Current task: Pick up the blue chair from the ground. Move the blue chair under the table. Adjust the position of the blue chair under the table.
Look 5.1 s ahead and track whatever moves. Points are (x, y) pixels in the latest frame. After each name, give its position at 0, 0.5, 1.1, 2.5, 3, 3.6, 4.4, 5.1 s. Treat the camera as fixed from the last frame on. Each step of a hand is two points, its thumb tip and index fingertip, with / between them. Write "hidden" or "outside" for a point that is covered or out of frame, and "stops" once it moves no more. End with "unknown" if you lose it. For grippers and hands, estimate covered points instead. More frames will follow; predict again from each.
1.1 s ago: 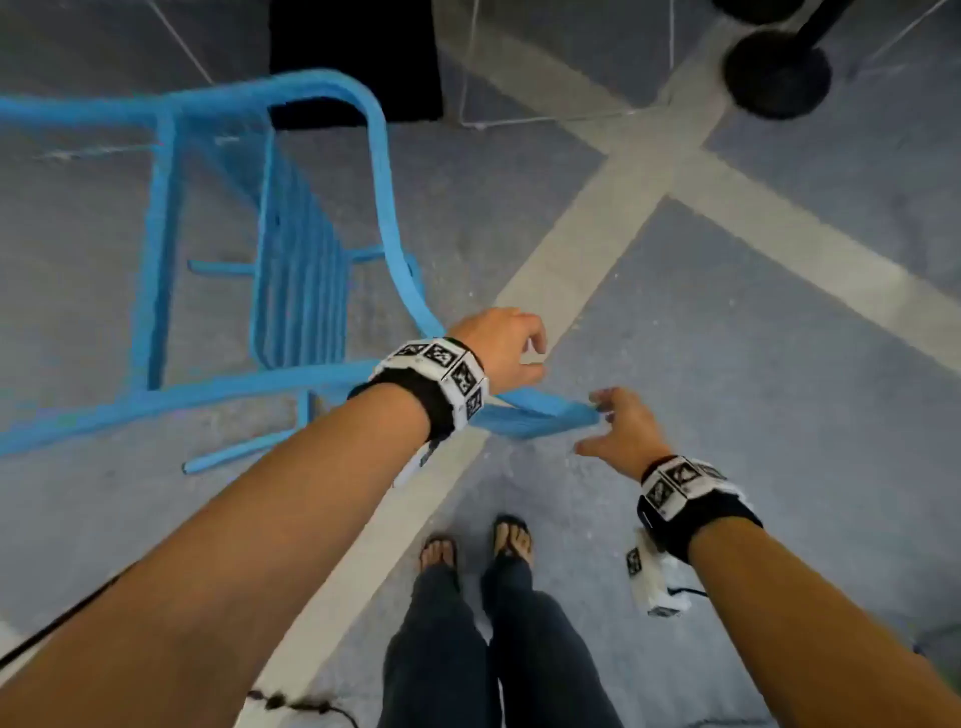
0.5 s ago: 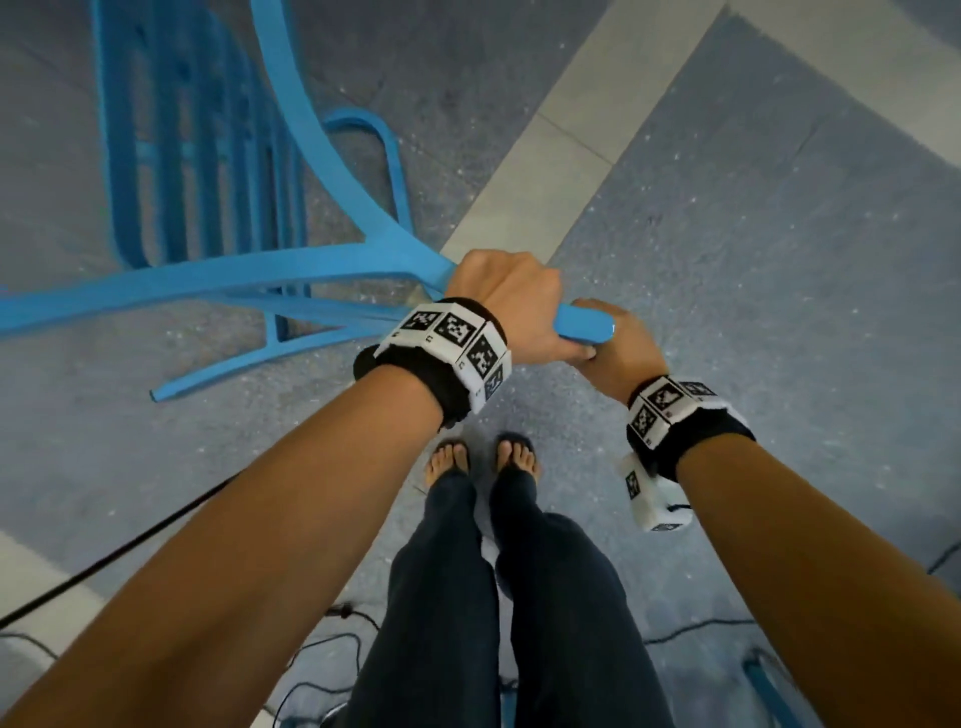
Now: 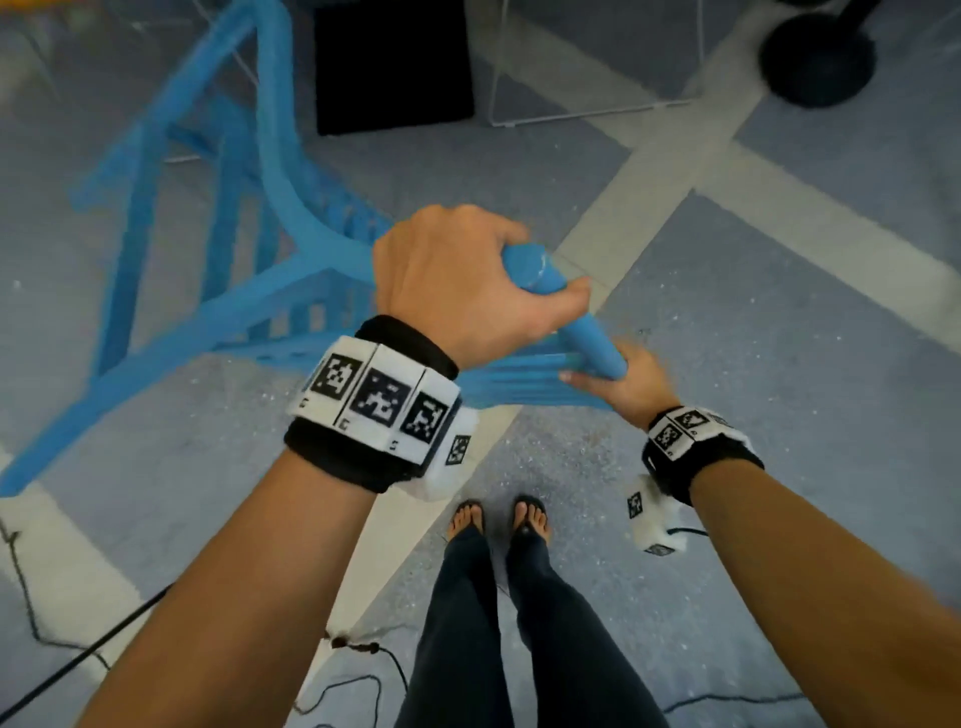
blue slatted chair: (315, 293) (329, 363) (212, 469) (201, 198) (186, 15) outside outside outside
left hand: (595, 279)/(495, 302) outside outside (46, 252)/(63, 287) (55, 49)/(57, 82) outside outside outside/(58, 34)
right hand: (558, 370)/(589, 367) (479, 338)/(537, 328) (307, 575)/(328, 560) (316, 207)/(358, 254) (286, 9)/(324, 62) outside outside outside

